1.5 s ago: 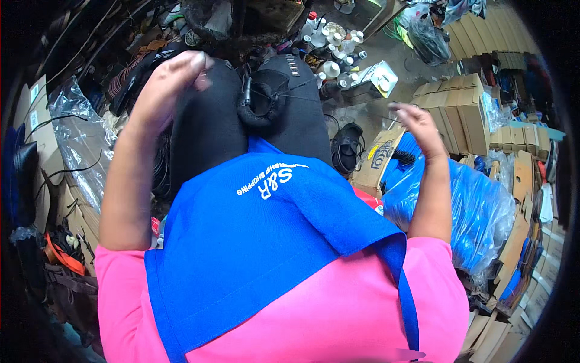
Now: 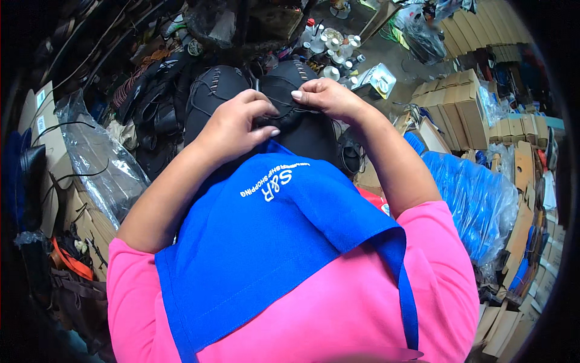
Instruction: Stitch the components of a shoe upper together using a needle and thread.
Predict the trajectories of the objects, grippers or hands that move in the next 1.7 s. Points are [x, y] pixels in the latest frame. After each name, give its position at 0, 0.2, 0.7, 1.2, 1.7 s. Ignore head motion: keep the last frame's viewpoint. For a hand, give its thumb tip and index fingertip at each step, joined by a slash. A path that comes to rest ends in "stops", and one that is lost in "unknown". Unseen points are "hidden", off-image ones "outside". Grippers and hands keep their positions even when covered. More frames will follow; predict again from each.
needle with black thread: [295, 109] [291, 109] [271, 118] [294, 110] [307, 99]
left hand: [275, 134]/[272, 117] [189, 167]/[286, 207] outside [267, 115]/[269, 102] [250, 57]/[264, 67]
right hand: [291, 97]/[299, 108] [301, 90]/[304, 99] [294, 112]/[310, 124] [313, 114]/[309, 106] [357, 71]/[337, 69]

